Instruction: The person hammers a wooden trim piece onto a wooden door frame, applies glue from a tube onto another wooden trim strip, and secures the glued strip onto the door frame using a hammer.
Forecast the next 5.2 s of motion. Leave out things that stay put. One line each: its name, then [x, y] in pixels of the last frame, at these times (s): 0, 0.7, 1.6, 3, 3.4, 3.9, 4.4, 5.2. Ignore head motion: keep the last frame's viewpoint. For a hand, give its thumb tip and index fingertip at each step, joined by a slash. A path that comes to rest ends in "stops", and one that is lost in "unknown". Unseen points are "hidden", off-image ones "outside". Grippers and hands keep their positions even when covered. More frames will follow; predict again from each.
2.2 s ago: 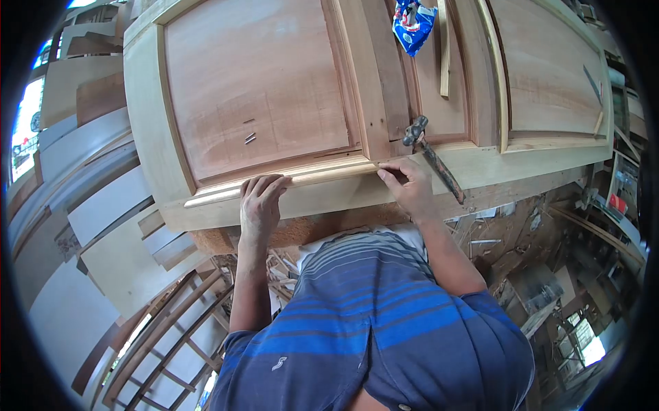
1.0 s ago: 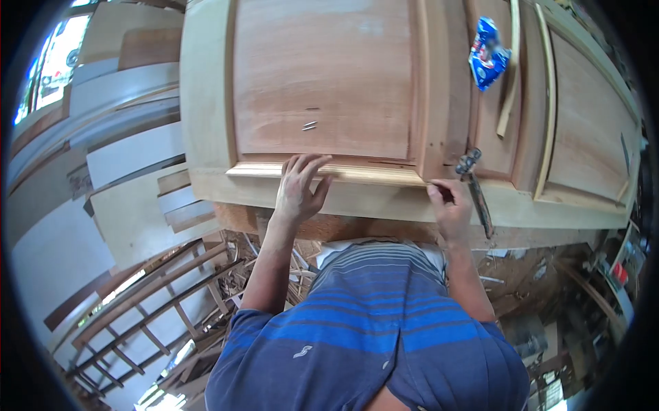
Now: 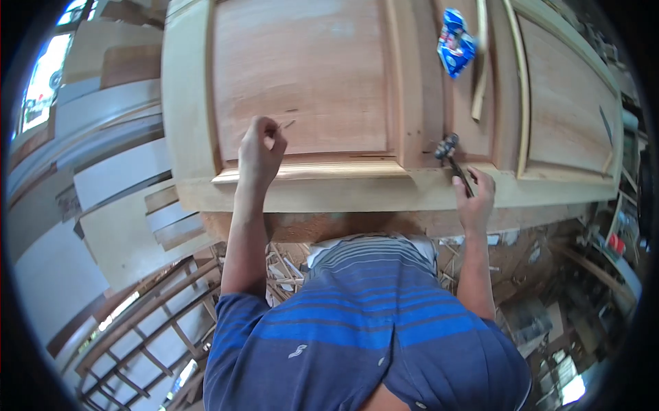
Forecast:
ball-peen hammer with dark handle: [456, 167] [454, 174] [451, 177] [417, 198] [459, 165] [461, 169] [459, 165] [417, 200]
small metal nail: [273, 138] hidden hidden hidden hidden hidden hidden [376, 173]
left hand: [279, 131]/[275, 125] [390, 170]/[391, 162] [388, 176]/[393, 165] [384, 181]/[390, 166] [376, 181]/[377, 167] [377, 178]/[375, 168] [376, 179]/[376, 168] [372, 180]/[372, 173]
right hand: [459, 179]/[470, 169] [456, 189]/[464, 188] [452, 194]/[457, 191] [428, 219]/[428, 197] [462, 183]/[473, 171] [415, 181]/[417, 177] [454, 178]/[465, 169] [422, 227]/[428, 206]

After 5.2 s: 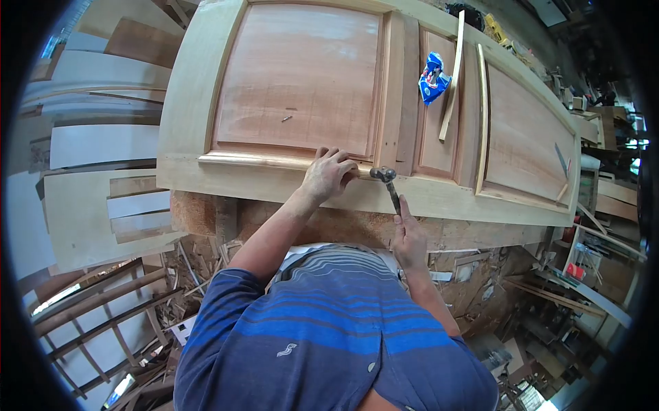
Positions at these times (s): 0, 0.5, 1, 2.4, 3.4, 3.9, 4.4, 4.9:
ball-peen hammer with dark handle: [392, 193] [413, 204] [391, 191] [400, 201] [441, 179] stops
left hand: [353, 177]/[354, 170] [351, 176]/[353, 171] [353, 177]/[353, 171] [352, 176]/[353, 170] [307, 168]/[306, 161] [277, 163]/[277, 155] [250, 163]/[251, 155] [246, 161]/[249, 153]
right hand: [395, 218]/[403, 196] [404, 228]/[419, 209] [395, 218]/[402, 197] [392, 226]/[399, 206] [383, 185]/[379, 168] [363, 182]/[360, 166] [325, 178]/[319, 161] [299, 174]/[300, 163]

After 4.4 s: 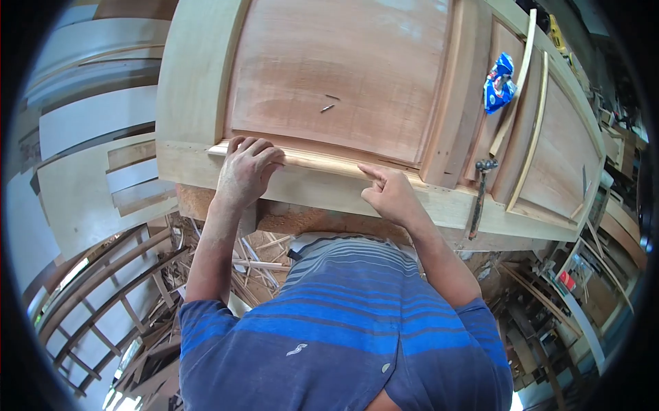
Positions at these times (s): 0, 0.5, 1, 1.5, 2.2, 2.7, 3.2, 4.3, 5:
ball-peen hammer with dark handle: [481, 195] [481, 195] [481, 195] [481, 195] [481, 195] [481, 195] [481, 194] [430, 196] [371, 194]
small metal nail: [327, 108] [327, 108] [325, 109] [331, 108] hidden hidden [330, 168] stops
left hand: [277, 165]/[279, 155] [272, 162]/[275, 153] [295, 167]/[297, 153] [339, 175]/[342, 166] [342, 173]/[337, 157] [358, 185]/[357, 179] [328, 168]/[331, 163] [330, 176]/[328, 170] [332, 176]/[327, 164]
right hand: [370, 193]/[361, 166] [338, 185]/[338, 166] [336, 120]/[332, 115] [337, 104]/[340, 102] [390, 136]/[396, 127] [404, 199]/[414, 179] [477, 216]/[491, 212] [420, 231]/[426, 223] [379, 227]/[386, 207]

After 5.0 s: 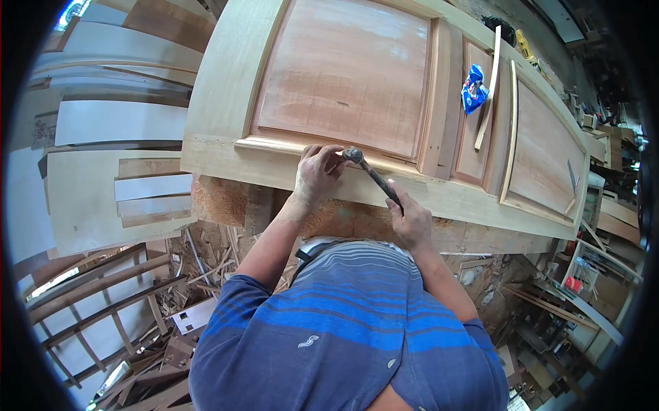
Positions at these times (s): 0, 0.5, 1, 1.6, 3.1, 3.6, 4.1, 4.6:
ball-peen hammer with dark handle: [378, 180] [384, 185] [376, 182] [413, 180] [381, 172] [388, 184] [379, 168] [380, 178]
right hand: [388, 202]/[392, 181] [391, 207]/[396, 184] [389, 202]/[391, 181] [415, 192]/[422, 175] [391, 202]/[394, 183] [390, 211]/[394, 194] [394, 198]/[394, 179] [391, 203]/[391, 184]

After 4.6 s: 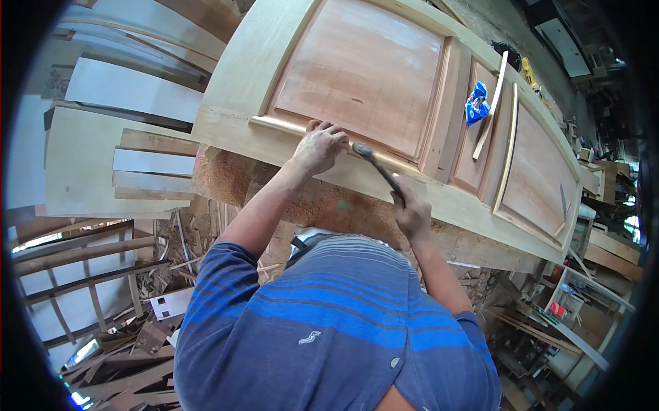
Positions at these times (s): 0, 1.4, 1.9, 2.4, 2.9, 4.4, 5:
ball-peen hammer with dark handle: [383, 173] [409, 132] [362, 127] [279, 116] [279, 121] [284, 120] [285, 118]
small dark metal nail: [356, 100] [257, 116] [260, 116] [260, 118] hidden [261, 117] [261, 116]
left hand: [343, 149]/[344, 144] [257, 119]/[254, 112] [260, 120]/[255, 113] [262, 122]/[250, 110] [261, 123]/[249, 109] [252, 122]/[256, 117] [254, 122]/[256, 117]
right hand: [394, 193]/[396, 174] [411, 153]/[413, 143] [369, 151]/[373, 135] [306, 139]/[297, 111] [307, 140]/[295, 115] [311, 137]/[296, 113] [305, 139]/[292, 116]

